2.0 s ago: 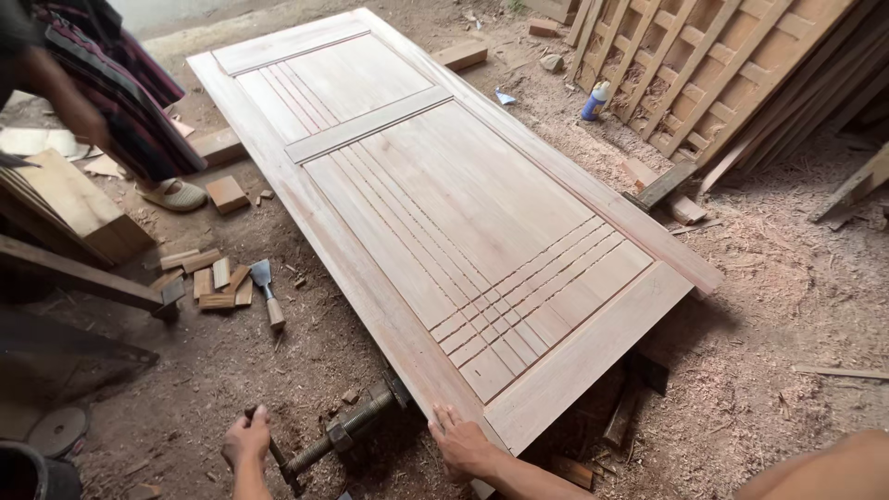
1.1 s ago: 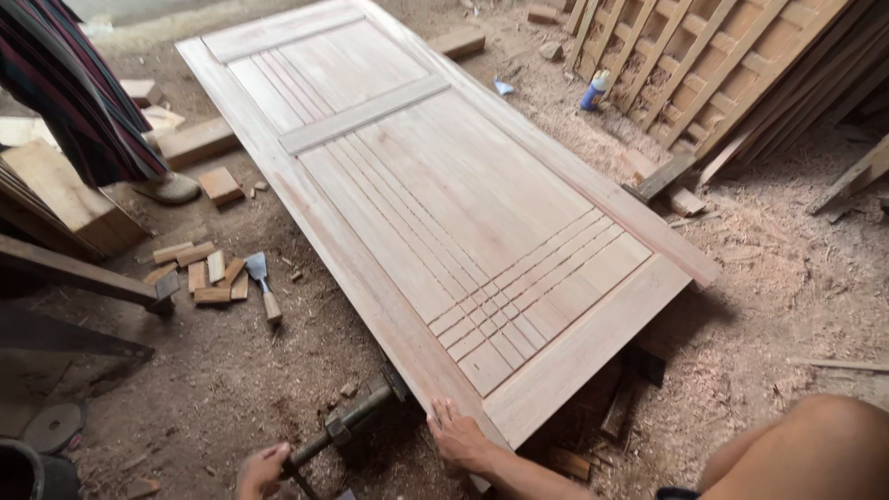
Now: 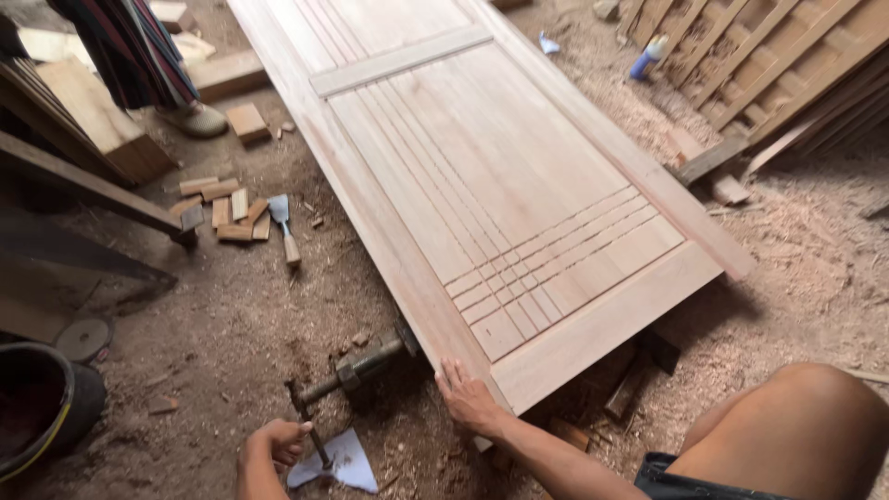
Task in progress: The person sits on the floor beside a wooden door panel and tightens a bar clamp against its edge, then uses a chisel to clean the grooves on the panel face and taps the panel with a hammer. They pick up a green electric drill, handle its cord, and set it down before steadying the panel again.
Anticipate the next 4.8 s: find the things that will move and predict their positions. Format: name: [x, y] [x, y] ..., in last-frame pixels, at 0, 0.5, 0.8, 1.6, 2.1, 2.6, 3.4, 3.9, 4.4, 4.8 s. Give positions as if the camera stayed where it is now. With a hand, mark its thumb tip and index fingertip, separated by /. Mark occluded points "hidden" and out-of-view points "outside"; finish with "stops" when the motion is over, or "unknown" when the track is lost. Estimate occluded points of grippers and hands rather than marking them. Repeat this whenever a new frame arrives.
metal bar clamp crank handle: [310, 428] [308, 428] [298, 406] [280, 392] [322, 431] [298, 390] [321, 428] [290, 396] [326, 431] [311, 406]
left hand: [323, 420]/[314, 442] [307, 379]/[305, 384] [289, 360]/[291, 373] [260, 358]/[283, 370] [307, 385]/[307, 394] [282, 334]/[288, 346] [313, 376]/[312, 389] [267, 335]/[303, 361] [316, 393]/[316, 393] [299, 355]/[301, 370]
right hand: [448, 393]/[433, 362] [460, 412]/[440, 370] [461, 401]/[437, 368] [447, 389]/[433, 359] [467, 402]/[442, 368] [454, 397]/[442, 367] stops

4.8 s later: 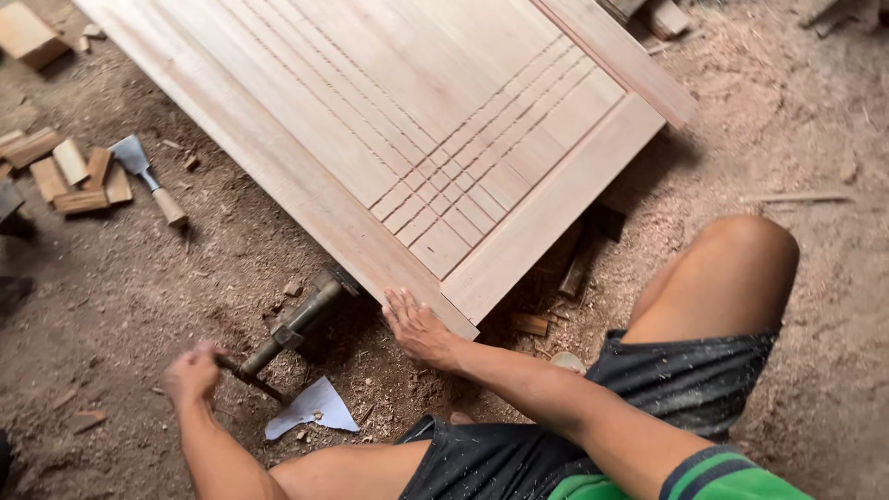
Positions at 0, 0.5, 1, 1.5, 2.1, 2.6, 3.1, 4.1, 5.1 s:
metal bar clamp crank handle: [247, 378] [263, 393] [231, 374] [244, 385] [255, 386] [227, 379] [260, 391] [271, 393] [252, 380]
left hand: [210, 331]/[220, 344] [262, 364]/[270, 389] [206, 328]/[187, 336] [232, 353]/[252, 374] [208, 338]/[216, 347] [220, 351]/[237, 377] [220, 348]/[229, 349] [236, 353]/[235, 353] [223, 326]/[219, 351]

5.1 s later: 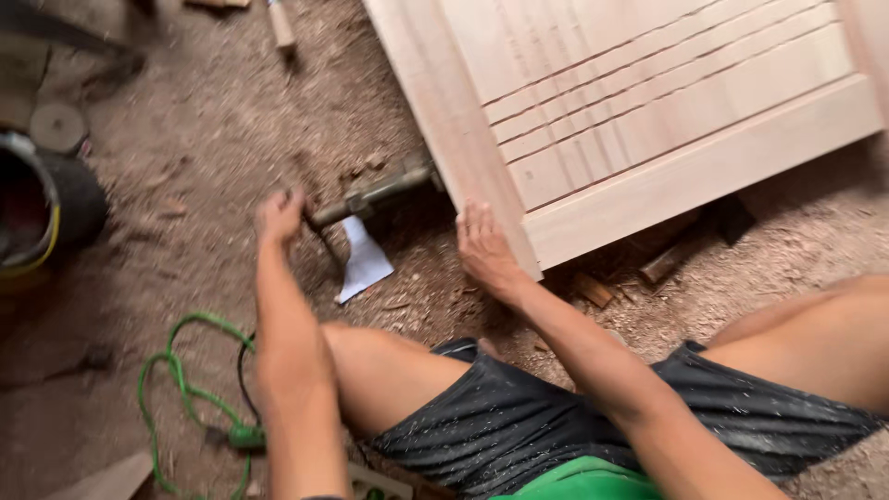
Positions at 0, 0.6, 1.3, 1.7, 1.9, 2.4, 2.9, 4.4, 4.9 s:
metal bar clamp crank handle: [321, 239] [333, 254] [307, 215] [324, 259] [316, 236] [293, 205] [335, 248] [294, 198] [335, 251]
left hand: [310, 179]/[299, 200] [321, 206]/[321, 220] [286, 176]/[286, 178] [314, 201]/[319, 227] [329, 209]/[327, 241] [265, 145]/[272, 166] [325, 208]/[326, 213] [267, 137]/[270, 150] [329, 204]/[313, 207]

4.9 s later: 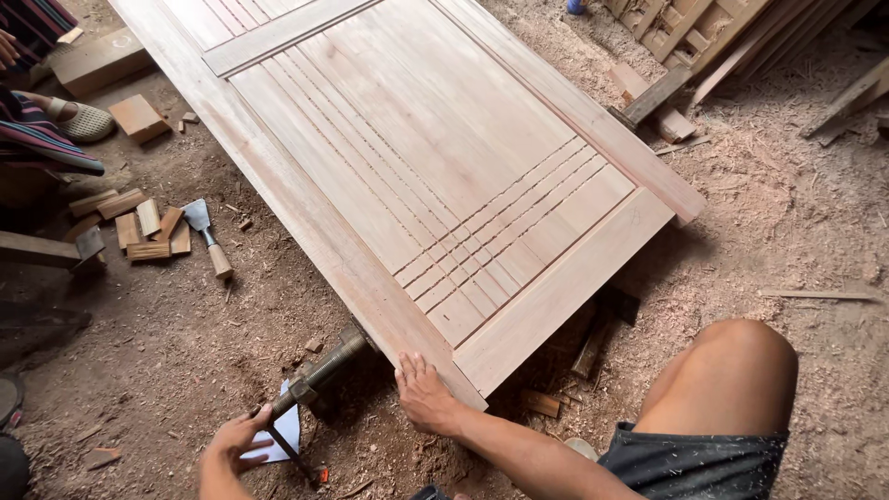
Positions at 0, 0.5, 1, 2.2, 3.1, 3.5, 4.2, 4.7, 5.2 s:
metal bar clamp crank handle: [286, 447] [231, 409] [255, 444] [257, 426] [239, 407] [259, 442] [283, 440] [274, 443] [285, 446]
left hand: [274, 400]/[260, 409] [205, 363]/[216, 383] [282, 411]/[275, 424] [271, 404]/[254, 408] [205, 368]/[205, 374] [256, 430]/[242, 448] [291, 428]/[274, 429] [299, 446]/[286, 449] [253, 422]/[263, 416]
right hand: [414, 395]/[398, 362] [415, 393]/[396, 364] [414, 393]/[398, 363] [393, 386]/[389, 336] [394, 386]/[388, 335] [394, 386]/[390, 333] [391, 379]/[387, 333] stops

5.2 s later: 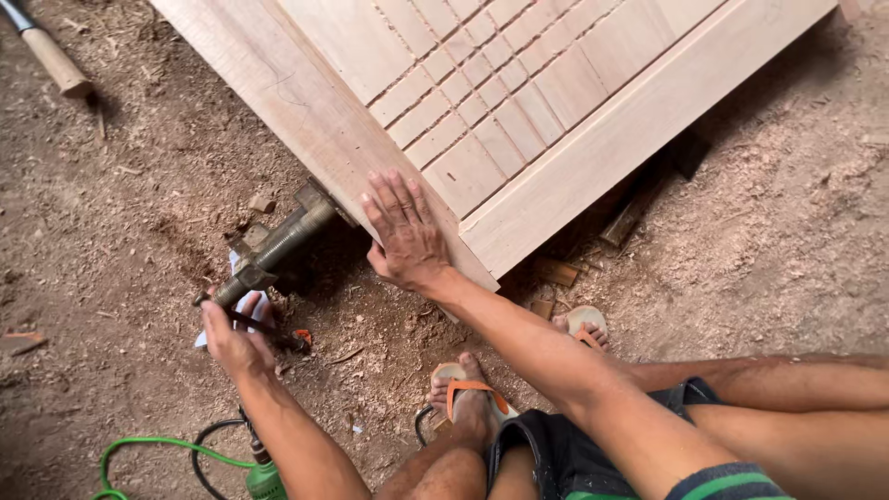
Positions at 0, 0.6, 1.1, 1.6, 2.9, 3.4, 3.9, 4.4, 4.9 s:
metal bar clamp crank handle: [250, 322] [167, 285] [201, 346] [198, 334] [233, 316] [252, 326] [160, 278] [172, 296] [178, 319]
left hand: [198, 305]/[212, 289] [33, 225]/[107, 221] [120, 345]/[180, 349] [215, 344]/[203, 356] [243, 313]/[221, 307] [195, 292]/[213, 277] [36, 199]/[64, 198] [49, 217]/[88, 223] [136, 288]/[169, 292]
right hand: [376, 246]/[368, 192] [369, 244]/[362, 188] [370, 244]/[361, 189] [377, 245]/[362, 190] [404, 212]/[400, 174] [353, 226]/[338, 184] [347, 227]/[337, 182] [338, 234]/[331, 169] [341, 225]/[330, 169]

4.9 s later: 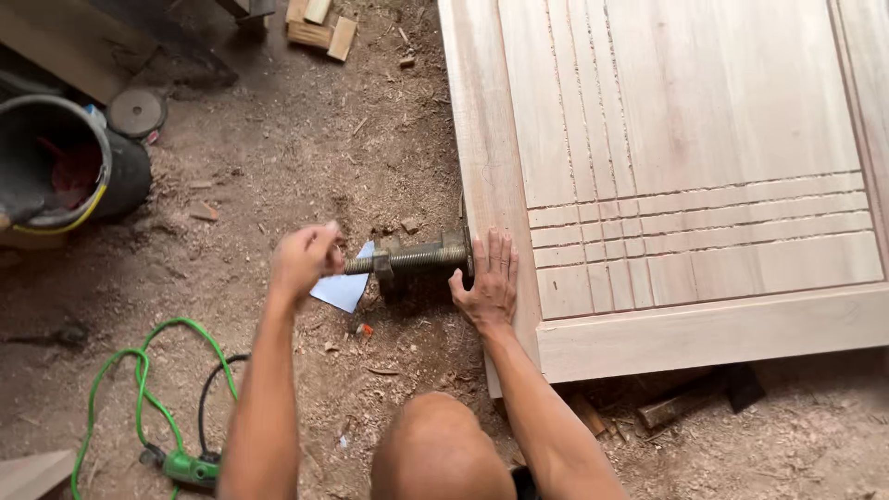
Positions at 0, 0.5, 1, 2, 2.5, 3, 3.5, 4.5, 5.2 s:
metal bar clamp crank handle: [333, 258] [328, 266] [335, 282] [338, 299] [349, 303] [349, 289] [350, 296] [338, 270] [335, 246]
left hand: [332, 224]/[340, 240] [349, 259]/[327, 264] [339, 302]/[331, 301] [346, 323]/[339, 326] [362, 326]/[350, 321] [364, 308]/[346, 310] [357, 299]/[347, 287] [345, 255]/[339, 247] [325, 152]/[343, 175]

